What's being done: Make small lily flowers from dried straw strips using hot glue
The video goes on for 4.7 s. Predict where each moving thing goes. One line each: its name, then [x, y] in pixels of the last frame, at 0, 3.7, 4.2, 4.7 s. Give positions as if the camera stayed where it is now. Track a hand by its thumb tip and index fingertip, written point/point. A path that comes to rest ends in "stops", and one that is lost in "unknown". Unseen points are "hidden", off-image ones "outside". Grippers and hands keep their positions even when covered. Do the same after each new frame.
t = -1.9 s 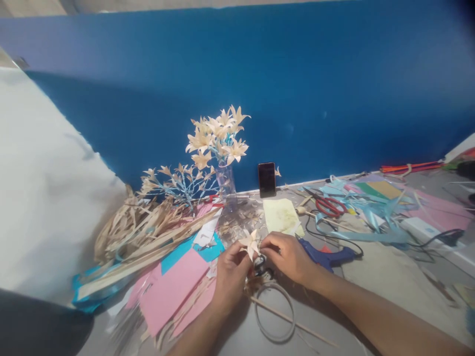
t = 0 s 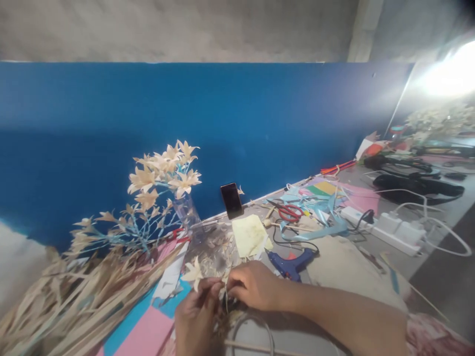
straw lily flower: [194, 271] [257, 184] [253, 202] [253, 202]
right hand: [230, 295]/[227, 296] [261, 204]/[262, 201] [258, 205]/[260, 202] [255, 230]/[254, 234]

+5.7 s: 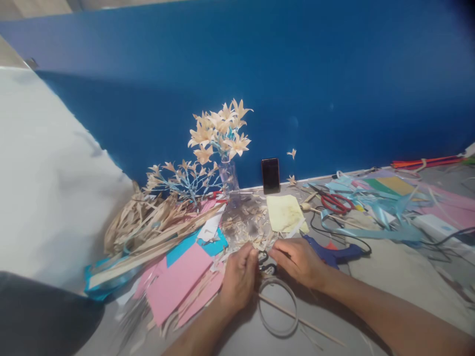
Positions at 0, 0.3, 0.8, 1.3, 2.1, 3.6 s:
left hand: [254, 249]/[256, 268] [235, 234]/[239, 234] [248, 236]/[252, 240] [251, 222]/[249, 224] [247, 273]/[250, 291] [160, 230]/[163, 233]
right hand: [270, 251]/[283, 264] [272, 249]/[285, 264] [265, 271]/[278, 279] [264, 280]/[276, 282] stops

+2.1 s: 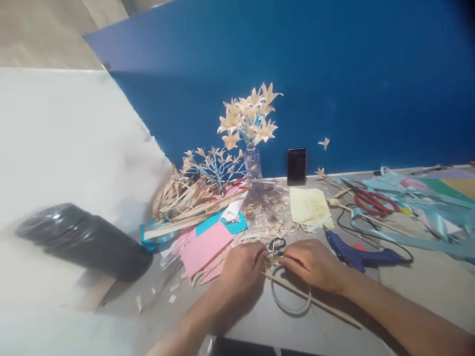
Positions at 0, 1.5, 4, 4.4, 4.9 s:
dried straw strip: hidden hidden [141, 168] [282, 239] [281, 233]
left hand: [263, 252]/[264, 268] [191, 204]/[194, 208] [174, 183]/[156, 168] [284, 226]/[285, 227] [282, 235]/[278, 242]
right hand: [280, 259]/[292, 268] [280, 260]/[293, 269] [281, 256]/[277, 270] [284, 245]/[280, 259] [283, 238]/[286, 250]

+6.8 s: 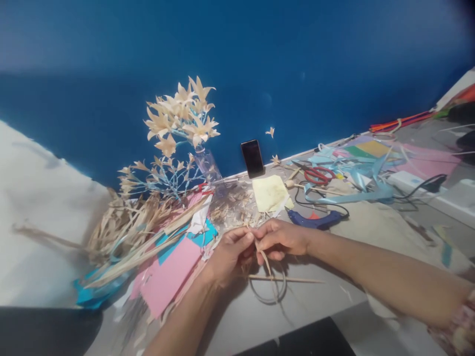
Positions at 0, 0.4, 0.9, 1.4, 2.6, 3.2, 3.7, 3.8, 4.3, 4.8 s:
dried straw strip: [256, 241] [249, 233] [253, 237] [256, 228] [262, 200] [249, 227] [251, 232] stops
left hand: [255, 231]/[260, 237] [251, 228]/[253, 234] [250, 229]/[250, 235] [268, 243]/[269, 244] [258, 238]/[262, 242] [246, 231]/[247, 236] [256, 237]/[246, 234] [255, 237]/[248, 234] [249, 237]/[252, 239] [249, 235]/[248, 235]
right hand: [260, 251]/[259, 257] [252, 243]/[250, 252] [253, 256]/[261, 255] [251, 233]/[263, 235] [258, 211]/[275, 219] [257, 227]/[252, 226] [257, 239]/[252, 243] [255, 237]/[253, 243] [256, 236]/[257, 244] [255, 237]/[258, 242]

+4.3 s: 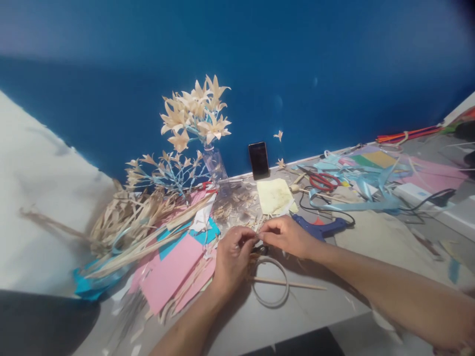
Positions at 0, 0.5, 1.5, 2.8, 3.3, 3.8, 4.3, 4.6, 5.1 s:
dried straw strip: [259, 234] [257, 233] [252, 233] [253, 232] [250, 225] [255, 230] [261, 234] [261, 229] [260, 229]
left hand: [255, 238]/[257, 240] [254, 235]/[253, 236] [248, 230]/[249, 236] [248, 230]/[247, 239] [243, 229]/[242, 239] [233, 224]/[241, 220] [258, 242]/[265, 240] [256, 238]/[262, 241] [255, 237]/[259, 241]
right hand: [261, 237]/[262, 245] [260, 238]/[263, 243] [259, 241]/[258, 243] [260, 236]/[261, 243] [265, 232]/[256, 227] [263, 237]/[265, 242] [264, 239]/[267, 243] [266, 235]/[269, 240] [266, 235]/[269, 239]

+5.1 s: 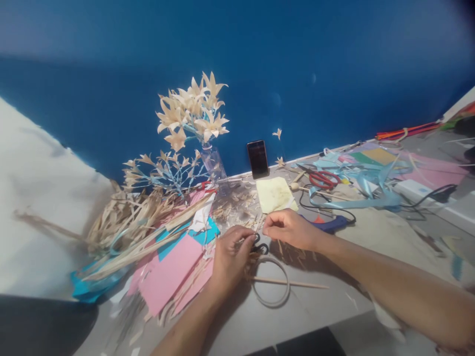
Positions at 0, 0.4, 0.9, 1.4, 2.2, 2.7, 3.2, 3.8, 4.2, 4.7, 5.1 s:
dried straw strip: [260, 228] [258, 232] [257, 232] [257, 232] [259, 237] [259, 243] [259, 240] [260, 237] [256, 231] [250, 232] [253, 234]
left hand: [255, 236]/[259, 241] [256, 234]/[254, 235] [257, 235]/[252, 242] [261, 236]/[254, 245] [261, 241]/[258, 238] [262, 241]/[260, 244] [265, 243]/[263, 246] [259, 242]/[260, 244] [264, 243]/[268, 237] [250, 227]/[256, 228] [254, 230]/[253, 240]
right hand: [265, 234]/[269, 238] [265, 235]/[267, 240] [262, 239]/[261, 238] [263, 234]/[264, 241] [260, 242]/[263, 250] [260, 243]/[260, 240] [260, 234]/[263, 240] [263, 237]/[263, 243] [259, 219]/[265, 230] [252, 234]/[261, 245] [253, 239]/[260, 251]

